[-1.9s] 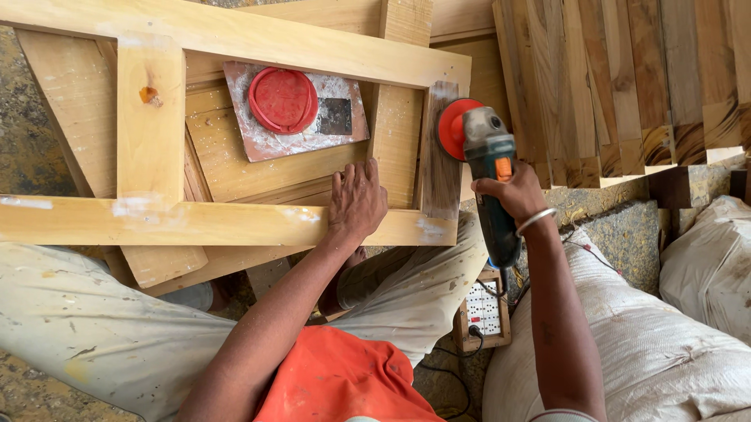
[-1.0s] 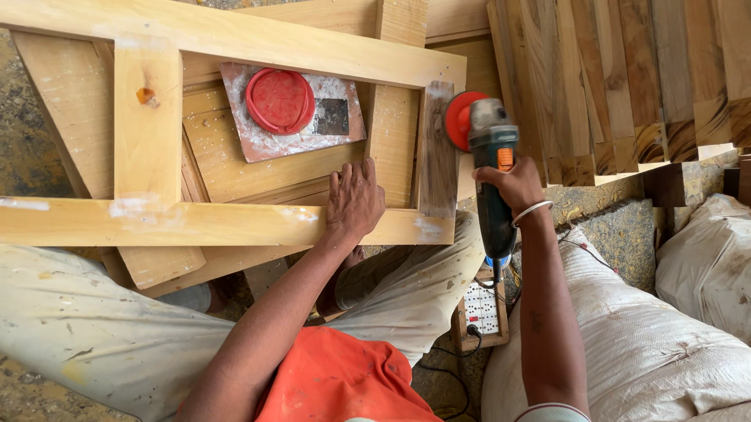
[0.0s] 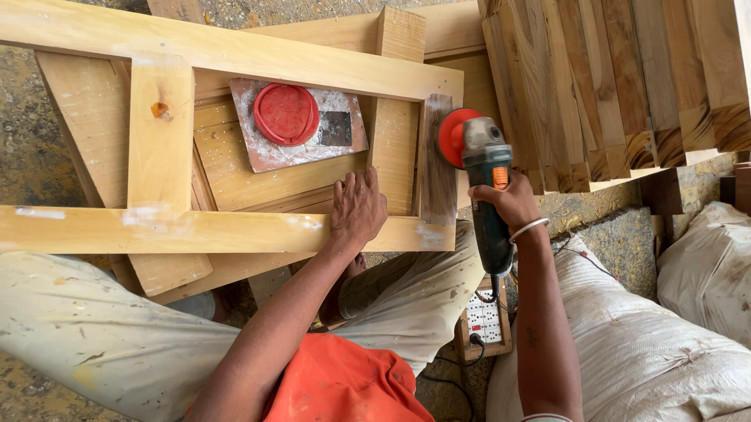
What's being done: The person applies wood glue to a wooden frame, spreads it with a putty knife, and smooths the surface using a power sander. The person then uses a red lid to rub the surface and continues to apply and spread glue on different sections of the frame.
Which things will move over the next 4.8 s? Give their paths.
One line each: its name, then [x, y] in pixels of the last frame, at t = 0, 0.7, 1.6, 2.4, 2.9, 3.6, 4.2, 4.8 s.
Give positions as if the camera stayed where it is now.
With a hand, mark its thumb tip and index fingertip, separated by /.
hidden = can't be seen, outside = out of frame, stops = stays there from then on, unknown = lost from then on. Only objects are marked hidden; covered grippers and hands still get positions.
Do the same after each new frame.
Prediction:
green power sander with red disc: [486, 176] [445, 191] [281, 158] [275, 145] [270, 143] [269, 139] [281, 137] [268, 148]
left hand: [377, 193]/[367, 173] [390, 203]/[383, 189] [336, 216]/[334, 197] [335, 213]/[332, 190] [337, 212]/[333, 187] [339, 211]/[331, 189] [349, 216]/[336, 188] [342, 215]/[330, 190]
right hand: [474, 191]/[481, 184] [434, 211]/[442, 197] [281, 182]/[293, 168] [276, 176]/[292, 155] [275, 176]/[289, 154] [272, 174]/[287, 153] [276, 172]/[292, 151] [273, 178]/[288, 156]

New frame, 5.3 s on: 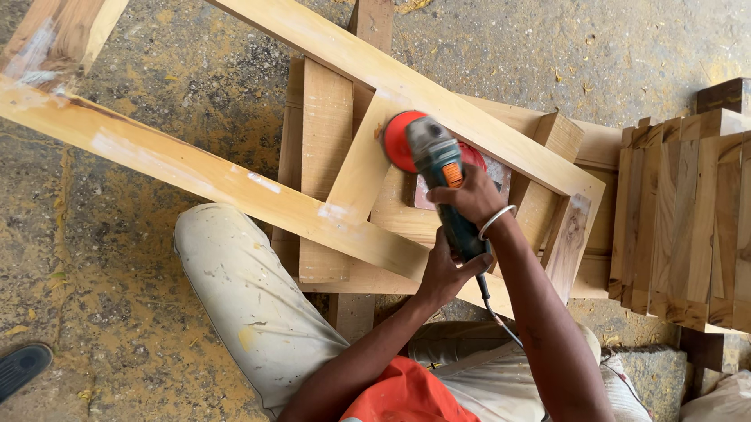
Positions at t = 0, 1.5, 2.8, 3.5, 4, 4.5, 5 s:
green power sander with red disc: [441, 172] [445, 171] [648, 418] [515, 386] [491, 395] outside [416, 410]
left hand: [489, 259]/[466, 226] [488, 261]/[475, 236] outside/[569, 403] [485, 273]/[485, 254] [442, 268]/[453, 217] [449, 276]/[460, 229] [436, 279]/[446, 235]
right hand: [434, 199]/[444, 183] [439, 196]/[446, 183] outside/[609, 402] [497, 399]/[495, 390] [476, 401]/[475, 395] outside/[405, 418] [407, 405]/[404, 405]

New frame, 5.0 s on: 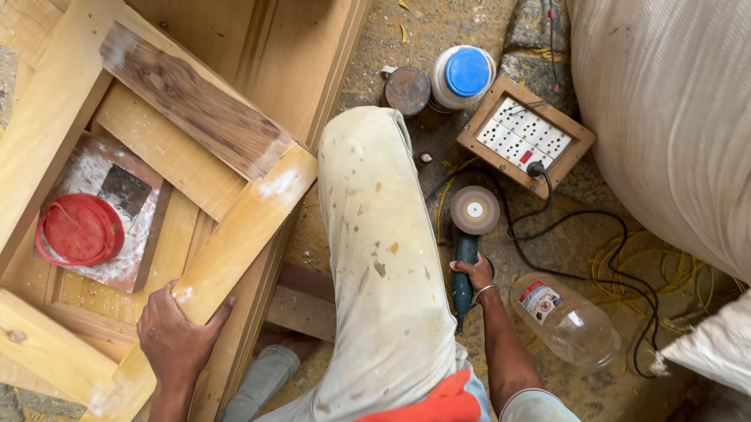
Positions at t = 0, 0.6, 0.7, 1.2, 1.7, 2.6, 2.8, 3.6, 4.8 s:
green power sander with red disc: [468, 244] [471, 226] [467, 227] [469, 220] [476, 206] hidden hidden hidden hidden
flat metal putty knife: [123, 191] [123, 191] [123, 191] [123, 191] [123, 191] [123, 191] [123, 191] [128, 200] [79, 224]
round red plastic lid: [81, 230] [81, 230] [81, 230] [81, 230] [81, 230] [81, 230] [81, 230] [37, 272] [6, 284]
left hand: [231, 298]/[173, 283] [227, 298]/[172, 279] [228, 297]/[173, 278] [229, 301]/[175, 280] [227, 304]/[172, 283] [227, 310]/[167, 292] [222, 320]/[165, 293] outside/[15, 318] outside
right hand: [450, 258]/[458, 249] [441, 241]/[465, 244] [440, 239]/[464, 242] [449, 233]/[468, 233] [426, 225]/[437, 223] [449, 183]/[452, 180] [237, 236]/[227, 206] [145, 226]/[89, 183] [73, 232]/[77, 244]

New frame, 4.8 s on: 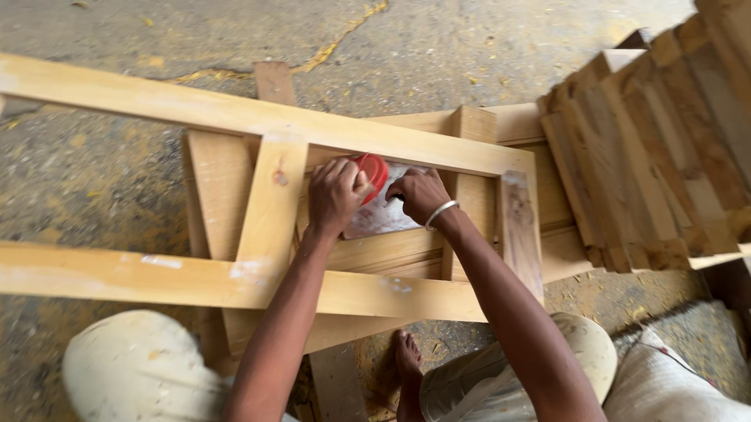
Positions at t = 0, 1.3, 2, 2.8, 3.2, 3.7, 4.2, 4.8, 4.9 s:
flat metal putty knife: [397, 193] [455, 160] [466, 160] [483, 130] [533, 190] [528, 194] [530, 186] [532, 237] [550, 218]
round red plastic lid: [368, 177] [374, 191] [381, 196] [376, 190] stops
left hand: [362, 173]/[354, 180] [393, 185]/[378, 184] [383, 169]/[373, 176] [359, 155]/[355, 162] [360, 151]/[356, 162] [362, 153]/[353, 168] stops
right hand: [406, 196]/[390, 199] [468, 160]/[462, 165] [468, 139]/[471, 147] [481, 124]/[478, 118] [535, 191]/[528, 183] [538, 195]/[523, 194] [536, 187]/[527, 187] [543, 233]/[528, 231] [551, 222]/[542, 218]

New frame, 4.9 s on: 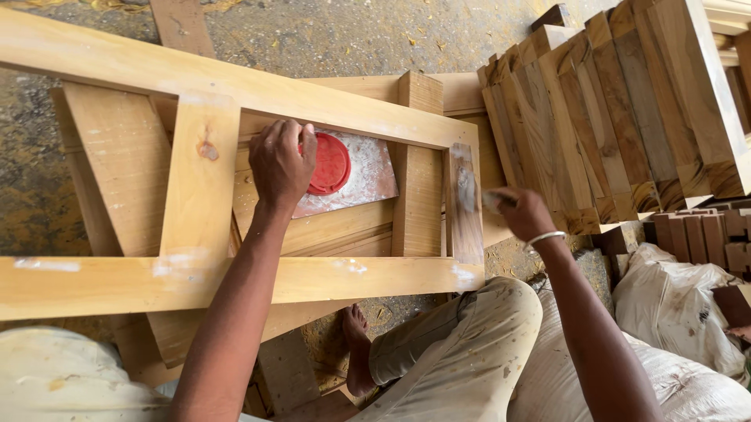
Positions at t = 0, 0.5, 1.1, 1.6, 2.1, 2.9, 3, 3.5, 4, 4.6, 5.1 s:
flat metal putty knife: [494, 200] [467, 182] [466, 168] [478, 206] [236, 161] [235, 125] [231, 133] [226, 127] [224, 101] [211, 153] [445, 138]
left hand: [310, 126]/[300, 140] [310, 127]/[302, 139] [312, 129]/[303, 140] [318, 134]/[309, 139] [358, 160]/[345, 150] [373, 153]/[356, 127] [378, 143]/[359, 120] [359, 158]/[342, 139] [360, 156]/[349, 128] [365, 144]/[347, 124] [360, 148]/[344, 137]
right hand: [496, 204]/[487, 200] [476, 161]/[477, 167] [471, 168]/[461, 165] [486, 212]/[469, 203] [275, 177]/[237, 162] [244, 129]/[250, 131] [241, 137]/[246, 137] [237, 128]/[246, 135] [234, 100]/[228, 97] [232, 161]/[233, 160] [445, 144]/[443, 132]

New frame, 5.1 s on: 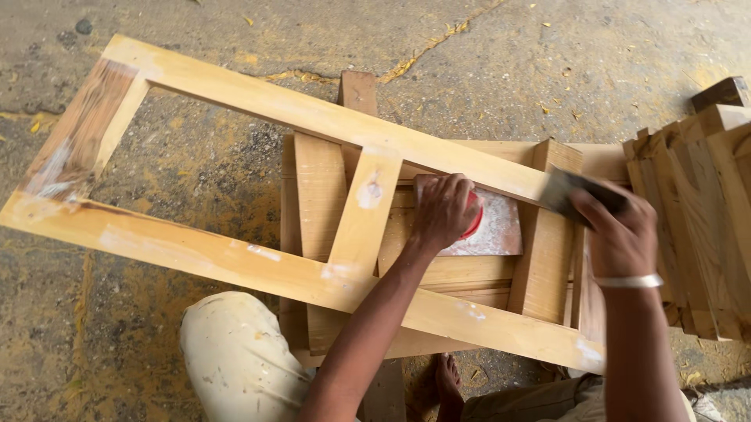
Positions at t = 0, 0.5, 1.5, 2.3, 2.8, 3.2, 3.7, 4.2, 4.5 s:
flat metal putty knife: [575, 196] [638, 298] [629, 304] [623, 293] [646, 305] [621, 293] [609, 291] [612, 295] [534, 278]
round red plastic lid: [467, 215] [467, 215] [467, 215] [467, 215] [467, 215] [467, 215] [459, 206] [477, 200] [470, 195]
left hand: [482, 199]/[468, 187] [463, 195]/[452, 187] [469, 216]/[451, 211] [440, 191]/[429, 195] [429, 179]/[418, 185] [420, 175]/[407, 177] [425, 181]/[416, 181] [431, 176]/[422, 176] [425, 171]/[418, 170]
right hand: [576, 201]/[572, 190] [635, 299]/[638, 298] [629, 309]/[628, 310] [626, 288]/[621, 304] [646, 297]/[642, 299] [626, 288]/[624, 288] [608, 289]/[614, 282] [611, 290]/[617, 283] [536, 272]/[535, 266]

